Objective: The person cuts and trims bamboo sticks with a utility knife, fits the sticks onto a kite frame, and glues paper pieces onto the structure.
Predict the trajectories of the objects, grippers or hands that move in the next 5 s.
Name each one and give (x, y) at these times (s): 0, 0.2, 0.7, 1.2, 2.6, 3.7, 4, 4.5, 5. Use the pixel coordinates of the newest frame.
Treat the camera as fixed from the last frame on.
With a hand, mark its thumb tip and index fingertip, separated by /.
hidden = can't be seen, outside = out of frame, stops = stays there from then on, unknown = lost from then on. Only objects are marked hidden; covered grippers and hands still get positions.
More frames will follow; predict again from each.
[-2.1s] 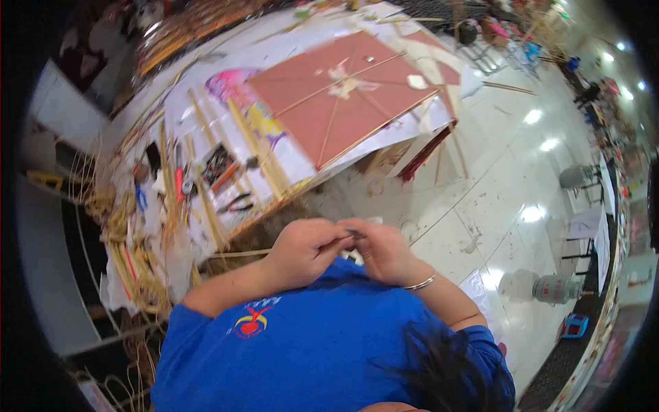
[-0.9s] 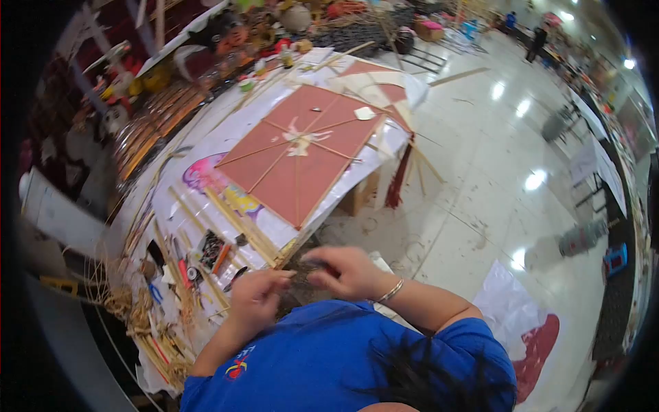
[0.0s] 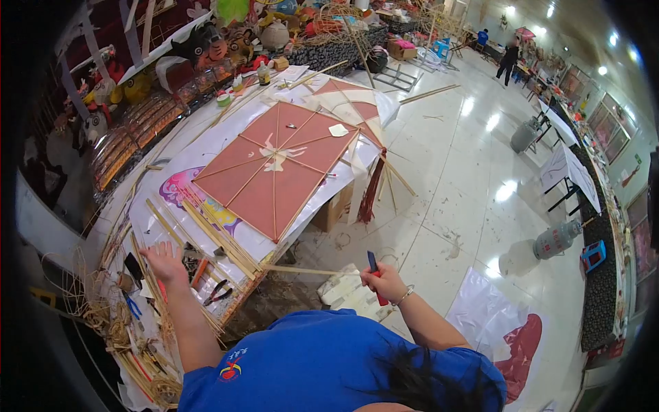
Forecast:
red-handled utility knife: (377, 279) (369, 276) (359, 240) (315, 269) (258, 303) (269, 297) (270, 296) (266, 289) (265, 292)
thin bamboo stick: (276, 268) (260, 277) (297, 250) (291, 293) (216, 358) (222, 337) stops
left hand: (139, 250)/(155, 245) (133, 257)/(137, 246) (263, 288)/(272, 279) (286, 307)/(289, 301) (267, 311)/(270, 304) (277, 308)/(277, 300) (279, 307)/(278, 300) (275, 302)/(272, 295) (273, 303)/(271, 298)
right hand: (362, 277)/(363, 278) (357, 284)/(361, 282) (338, 235)/(336, 219) (305, 283)/(307, 281) (275, 303)/(267, 296) (284, 304)/(275, 297) (285, 305)/(276, 297) (284, 295)/(271, 283) (280, 299)/(272, 291)

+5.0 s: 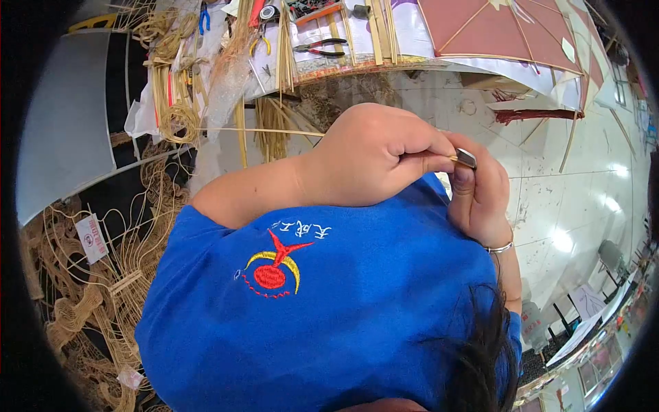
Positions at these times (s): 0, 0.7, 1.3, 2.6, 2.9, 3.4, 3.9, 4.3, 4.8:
red-handled utility knife: (467, 160) (326, 29) (358, 29) (377, 28) (377, 28) (377, 28) (362, 31) (399, 7) (478, 32)
thin bamboo stick: (293, 132) (252, 118) outside (498, 64) (493, 65) (498, 61) (515, 59) stops
left hand: (440, 167)/(444, 156) (335, 58)/(338, 57) outside (433, 41)/(439, 45) (430, 43)/(439, 47) (429, 40)/(438, 38) (342, 64)/(346, 63) (345, 68)/(347, 67) (445, 63)/(444, 64)
right hand: (447, 164)/(445, 138) (345, 58)/(337, 52) (368, 29)/(377, 27) (451, 56)/(450, 51) (450, 56)/(451, 52) (451, 56)/(451, 51) (351, 39)/(366, 45) (401, 27)/(399, 29) (473, 46)/(474, 42)

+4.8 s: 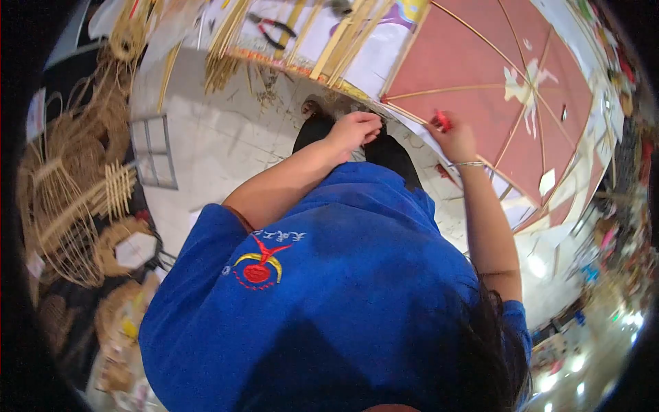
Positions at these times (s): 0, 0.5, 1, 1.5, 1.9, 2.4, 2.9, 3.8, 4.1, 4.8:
red-handled utility knife: (441, 121) (395, 106) (402, 108) (404, 95) (409, 91) (401, 91) outside (409, 83) (408, 82) (369, 42)
thin bamboo stick: (476, 159) (468, 150) (459, 142) (456, 138) (454, 138) (460, 143) stops
left hand: (379, 121)/(380, 119) (385, 116)/(385, 115) (393, 115)/(393, 113) (389, 105)/(388, 107) (393, 106)/(391, 104) (399, 107)/(402, 103) (405, 108)/(407, 103) (400, 100)/(405, 96) stops
right hand: (426, 126)/(434, 121) (398, 116)/(400, 103) (399, 118)/(402, 110) (398, 112)/(402, 108) (406, 105)/(408, 101) (408, 93)/(397, 79) (398, 6)/outside (415, 88)/(410, 83) (410, 87)/(408, 83) (367, 50)/(368, 52)

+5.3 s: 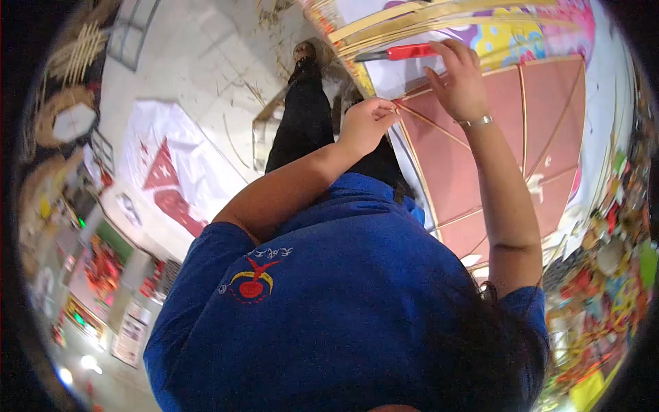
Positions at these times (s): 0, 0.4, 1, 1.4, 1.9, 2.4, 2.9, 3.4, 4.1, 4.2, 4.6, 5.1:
thin bamboo stick: (425, 185) (454, 203) (461, 245) (463, 256) (462, 248) (464, 238) (458, 223) (442, 166) (448, 200) stops
thin bamboo stick: (500, 51) (500, 51) (500, 51) (500, 51) (500, 51) (500, 51) (500, 51) (510, 54) (519, 88) stops
left hand: (399, 117)/(394, 109) (396, 109)/(390, 102) (415, 142)/(425, 141) (416, 142)/(421, 140) (414, 140)/(419, 139) (415, 137)/(420, 137) (411, 125)/(420, 126) (408, 124)/(413, 122) (416, 103)/(419, 94) (418, 110)/(427, 97) (421, 110)/(430, 112) (436, 112)/(444, 115)
right hand: (433, 67)/(436, 42) (415, 157)/(423, 150) (415, 158)/(418, 152) (444, 244)/(451, 243) (441, 236)/(444, 231) (440, 233)/(445, 228) (452, 229)/(456, 226) (432, 83)/(433, 75) (495, 96)/(493, 80) (496, 100)/(497, 86) (477, 112)/(481, 99) (453, 129)/(457, 113)

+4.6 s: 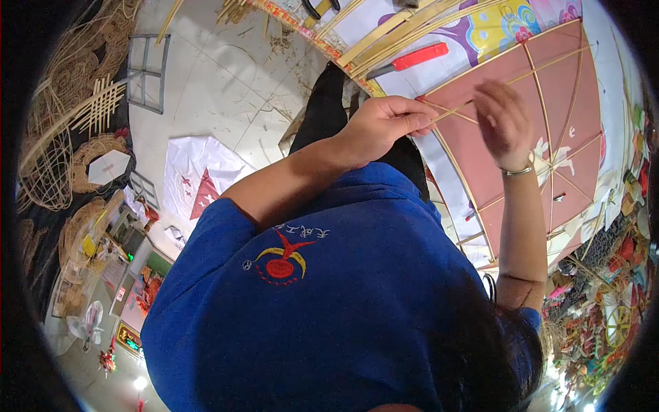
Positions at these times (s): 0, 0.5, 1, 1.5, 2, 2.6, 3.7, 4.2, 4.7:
red-handled utility knife: (410, 60) (410, 60) (410, 60) (405, 62) (414, 68) (428, 89) (422, 92) stops
thin bamboo stick: (520, 77) (518, 73) (486, 53) (463, 41) (459, 40) (458, 51) (462, 55) (452, 59) (461, 58)
left hand: (426, 120)/(435, 118) (438, 119)/(447, 119) (387, 96)/(389, 94) (350, 79)/(346, 72) (355, 76)/(352, 76) (363, 81)/(375, 94) (370, 81)/(373, 84) (376, 85)/(378, 92) (371, 64)/(369, 61)
right hand: (478, 108)/(476, 97) (457, 130)/(455, 116) (439, 109)/(431, 96) (415, 73)/(407, 55) (428, 64)/(424, 54) (392, 74)/(390, 79) (396, 81)/(395, 86) (389, 79)/(392, 90) (395, 84)/(399, 95)

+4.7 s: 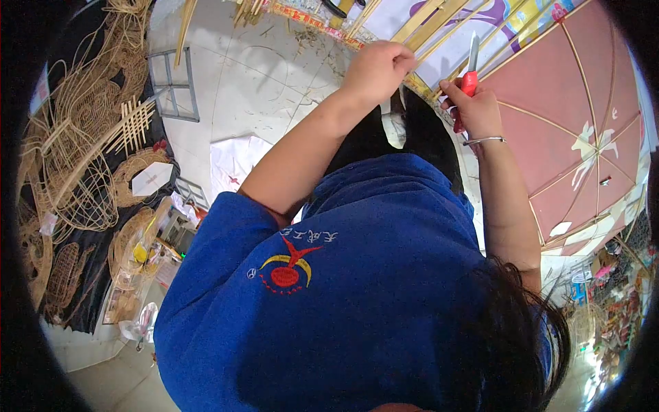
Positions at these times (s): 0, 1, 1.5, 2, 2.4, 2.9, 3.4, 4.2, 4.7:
red-handled utility knife: (468, 83) (479, 84) (482, 75) (541, 123) (525, 146) (517, 147) (528, 149) (508, 174) (616, 286)
thin bamboo stick: (505, 47) (506, 49) (483, 36) (488, 30) (497, 50) (522, 80) (525, 75) hidden hidden
left hand: (412, 62)/(408, 58) (432, 69)/(431, 73) (436, 74)/(435, 80) (457, 73)/(446, 68) (467, 81)/(452, 76) (496, 104)/(499, 103) (497, 113)/(496, 102) unknown
right hand: (441, 83)/(446, 94) (451, 74)/(447, 76) (450, 65)/(444, 69) (529, 106)/(524, 113) (506, 131)/(502, 134) (483, 127)/(474, 126) (484, 129)/(479, 130) (488, 153)/(492, 155) (612, 208)/(587, 201)

